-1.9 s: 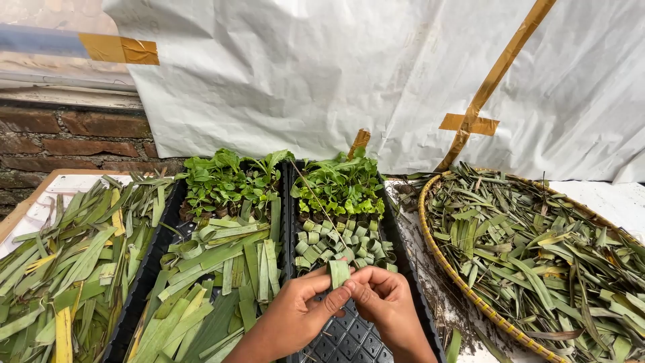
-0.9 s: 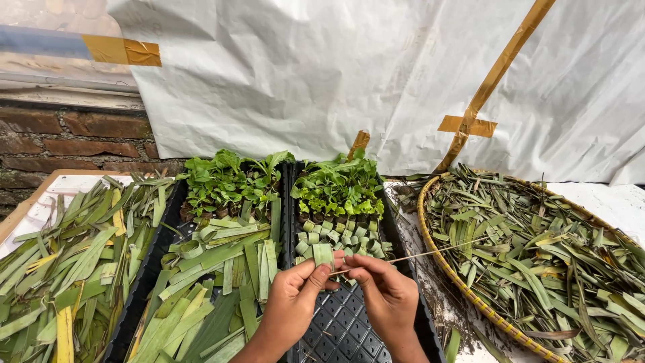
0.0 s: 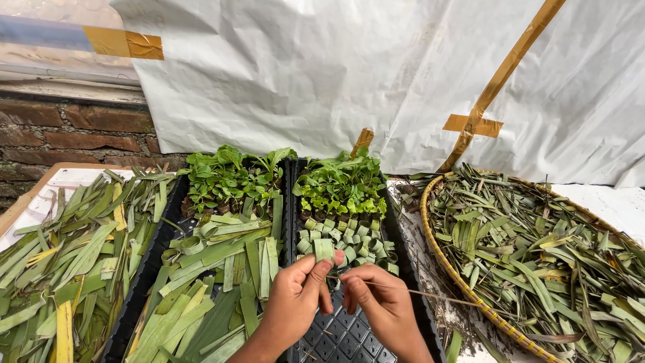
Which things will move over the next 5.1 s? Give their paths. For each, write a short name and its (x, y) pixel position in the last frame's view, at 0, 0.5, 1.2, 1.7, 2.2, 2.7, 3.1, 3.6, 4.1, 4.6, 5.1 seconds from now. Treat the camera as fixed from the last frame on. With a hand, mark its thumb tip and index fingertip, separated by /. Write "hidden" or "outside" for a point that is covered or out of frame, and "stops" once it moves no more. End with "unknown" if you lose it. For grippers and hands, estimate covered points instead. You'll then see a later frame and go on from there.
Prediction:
rolled green leaf ring: (324, 250) (317, 246) (330, 251) (333, 255) (330, 254) (331, 254) (335, 255) (343, 252) (345, 255) (347, 259) (349, 260)
thin wooden stick: (408, 291) (423, 297) (413, 312) (404, 316) (391, 321) (432, 314) (407, 313) (443, 298) (426, 273) (420, 256) (423, 258)
left hand: (330, 264)/(346, 257) (324, 258)/(335, 243) (336, 268)/(349, 252) (339, 273)/(349, 252) (337, 271)/(353, 262) (337, 273)/(343, 253) (342, 273)/(350, 260) (336, 268)/(339, 266) (336, 272)/(343, 270) (338, 277)/(343, 277) (340, 278)/(346, 275)
right hand: (351, 281)/(340, 281) (354, 281)/(360, 275) (354, 281)/(374, 287) (350, 285)/(371, 294) (343, 284)/(363, 298) (352, 280)/(372, 288) (354, 282)/(375, 290) (363, 274)/(384, 279) (363, 270)/(380, 272) (362, 269)/(377, 265) (366, 268)/(380, 266)

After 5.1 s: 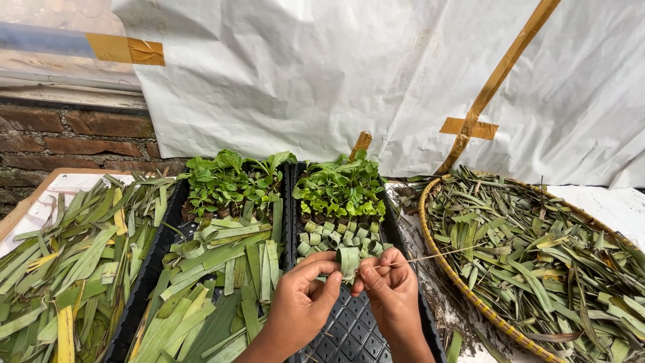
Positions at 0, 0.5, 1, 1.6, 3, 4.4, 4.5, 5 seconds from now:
rolled green leaf ring: (349, 261) (348, 263) (350, 265) (351, 269) (344, 267) (344, 276) stops
thin wooden stick: (421, 258) (429, 271) (422, 268) (422, 269) (439, 273) (449, 279) (451, 279) (456, 284)
left hand: (340, 279)/(345, 276) (338, 278)/(343, 276) (340, 278)/(348, 274) (339, 282)/(347, 275) (346, 288)/(352, 290) (337, 285)/(326, 317) (338, 286)/(329, 312) (344, 292)/(348, 296)
right hand: (365, 269)/(379, 267) (360, 275)/(382, 275) (361, 276)/(379, 274) (360, 281)/(378, 278) (372, 283)/(385, 283) (369, 286)/(392, 288) stops

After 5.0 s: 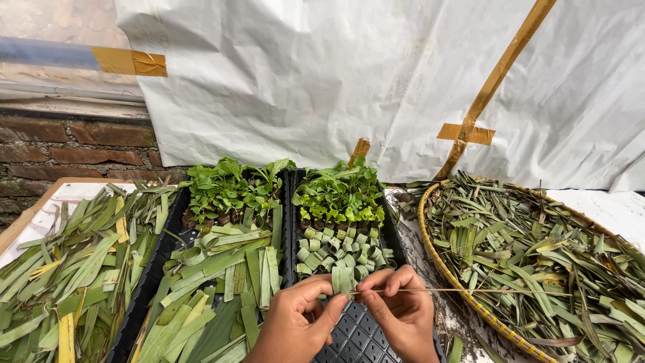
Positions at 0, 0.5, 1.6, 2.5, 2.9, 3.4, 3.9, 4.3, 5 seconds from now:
rolled green leaf ring: (342, 280) (343, 282) (341, 282) (352, 285) (357, 289) (349, 275) (343, 270) (342, 268) hidden
thin wooden stick: (453, 290) (460, 289) (456, 307) (453, 326) (439, 284) (435, 292) (429, 283) (425, 272) (445, 260)
left hand: (343, 299)/(348, 303) (348, 299)/(354, 293) (346, 296)/(349, 301) (355, 302)/(357, 303) (359, 303)/(369, 297) (347, 286)/(348, 305) (341, 278)/(346, 311) (338, 275)/(346, 271) (250, 323)/(262, 280)
right hand: (368, 295)/(389, 297) (367, 294)/(387, 293) (362, 294)/(359, 285) (365, 301)/(366, 299) (367, 308)/(368, 307) (386, 272)/(370, 280) (359, 280)/(391, 288) (357, 276)/(385, 280) (406, 243)/(409, 263)

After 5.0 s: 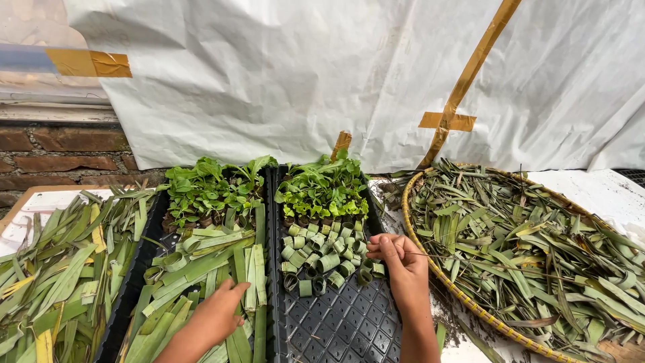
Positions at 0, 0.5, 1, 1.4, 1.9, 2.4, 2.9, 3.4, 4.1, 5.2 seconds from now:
thin wooden stick: (423, 255) (422, 257) (421, 260) (421, 259) (418, 257) (420, 256) (391, 272) (319, 293) (348, 300) (414, 293)
pale green leaf strip: hidden hidden hidden hidden hidden (219, 322) (217, 301) (274, 293) (293, 272) (331, 280)
bunch of green leaf strips: hidden hidden hidden hidden hidden (210, 307) (199, 293) (255, 283) (233, 303) (226, 308)
left hand: (237, 325)/(247, 281) (229, 268)/(232, 268) (234, 331)/(212, 282) (216, 327)/(216, 275) (223, 354)/(206, 311) (216, 304)/(211, 294) (224, 274)/(228, 268) (276, 282)/(279, 262) (253, 289)/(229, 268) (325, 276)/(325, 250)
right hand: (385, 240)/(389, 260) (383, 242)/(385, 261) (382, 244)/(383, 264) (383, 243)/(382, 263) (378, 243)/(377, 261) (381, 243)/(385, 262) (339, 265)/(351, 281) (272, 309)/(296, 304) (300, 287)/(315, 295) (333, 296)/(369, 297)

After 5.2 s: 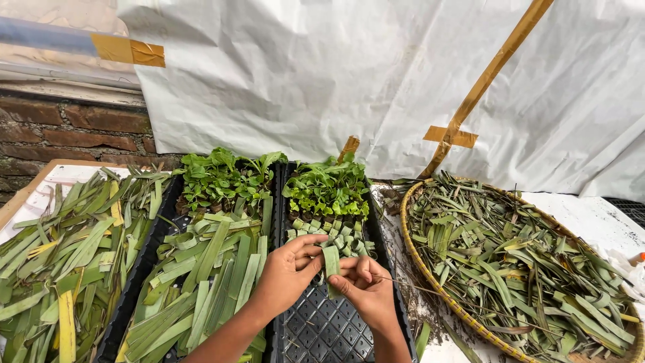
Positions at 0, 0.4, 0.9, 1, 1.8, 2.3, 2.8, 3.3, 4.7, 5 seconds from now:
thin wooden stick: (405, 283) (408, 265) (408, 265) (409, 263) (377, 307) (402, 285) (398, 295) (394, 297) (415, 248) (417, 236)
pale green leaf strip: (332, 265) (327, 251) (335, 249) (337, 247) (337, 244) (331, 245) (330, 244) (327, 244) (341, 265) (347, 274)
left hand: (327, 262)/(329, 238) (320, 262)/(312, 266) (331, 264)/(332, 255) (331, 260)/(331, 257) (337, 260)/(342, 256) (328, 250)/(331, 249) (325, 248)/(330, 245) (323, 250)/(327, 246) (335, 274)/(336, 271) (341, 288)/(345, 275)
right hand: (332, 280)/(364, 284) (340, 261)/(367, 269) (342, 257)/(367, 272) (345, 256)/(369, 270) (345, 249)/(362, 278) (336, 262)/(367, 272) (333, 262)/(362, 275) (332, 262)/(359, 277) (349, 266)/(372, 271) (358, 273)/(372, 270)

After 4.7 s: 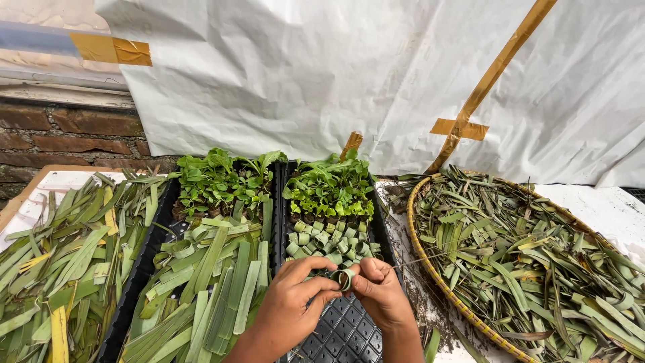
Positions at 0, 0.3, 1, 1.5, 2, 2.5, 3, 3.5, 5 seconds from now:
thin wooden stick: (423, 258) (426, 245) (429, 267) (422, 263) (413, 267) (403, 253) (405, 269) (402, 278) (395, 312)
pale green leaf strip: (344, 279) (350, 289) (348, 282) (343, 269) (336, 269) (343, 278) (330, 269) (324, 265) (338, 266)
left hand: (337, 290)/(338, 287) (344, 308)/(347, 293) (350, 313)/(350, 271) (330, 283)/(337, 260) (327, 279)/(332, 274) (333, 286)/(340, 276) (327, 281)/(323, 278) (319, 283)/(323, 279) (339, 282)/(332, 266)
right hand: (352, 279)/(377, 283) (362, 286)/(377, 281) (353, 286)/(381, 284) (348, 282)/(375, 281) (346, 282)/(375, 283) (352, 281)/(370, 280) (347, 280)/(376, 283) (333, 275)/(363, 283) (347, 269)/(341, 274)

